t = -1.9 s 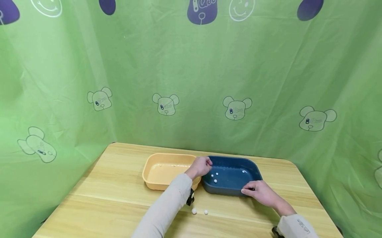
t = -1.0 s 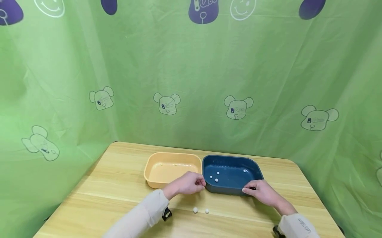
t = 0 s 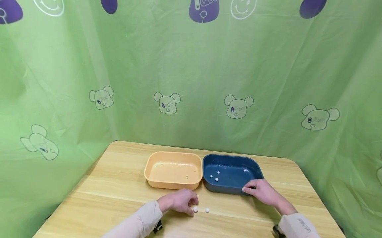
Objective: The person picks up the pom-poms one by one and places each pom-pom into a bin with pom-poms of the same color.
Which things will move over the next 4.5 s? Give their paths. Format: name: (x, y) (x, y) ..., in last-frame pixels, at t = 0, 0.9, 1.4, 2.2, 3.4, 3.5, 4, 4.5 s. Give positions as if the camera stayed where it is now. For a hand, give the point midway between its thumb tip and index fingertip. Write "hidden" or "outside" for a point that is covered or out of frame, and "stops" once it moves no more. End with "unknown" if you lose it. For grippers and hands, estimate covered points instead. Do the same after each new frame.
large white pom-pom: (196, 209) (196, 209) (195, 207) (197, 203) (199, 198) (200, 197) (202, 193) (204, 188)
left hand: (204, 208) (205, 210) (205, 209) (207, 205) (209, 199) (209, 199) (212, 194) (214, 190)

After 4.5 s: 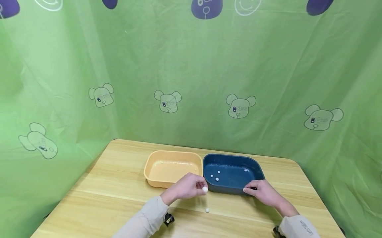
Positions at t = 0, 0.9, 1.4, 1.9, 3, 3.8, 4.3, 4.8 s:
large white pom-pom: (205, 189) (210, 184) (214, 182) (218, 178) (223, 174) (220, 172) (223, 171) (223, 177)
left hand: (215, 190) (220, 185) (224, 183) (227, 179) (232, 175) (230, 172) (232, 172) (232, 169)

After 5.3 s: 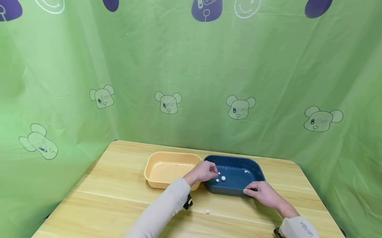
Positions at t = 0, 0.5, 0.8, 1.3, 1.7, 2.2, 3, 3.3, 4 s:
medium white pom-pom: (208, 212) (208, 212) (208, 212) (208, 212) (207, 212) (208, 212) (210, 217) (211, 215) (212, 202)
left hand: (226, 175) (221, 193) (215, 204) (214, 212) (217, 211) (217, 213) (218, 218) (220, 216) (222, 203)

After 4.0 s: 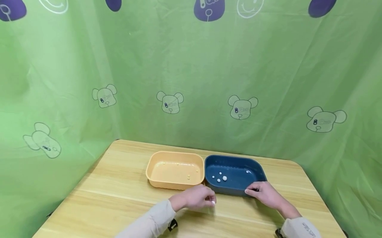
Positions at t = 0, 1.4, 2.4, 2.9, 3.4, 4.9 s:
medium white pom-pom: (213, 202) (217, 175) (226, 170) (227, 168) (230, 171) hidden
left hand: (223, 203) (229, 175) (236, 171) (237, 170) (241, 172) (237, 173)

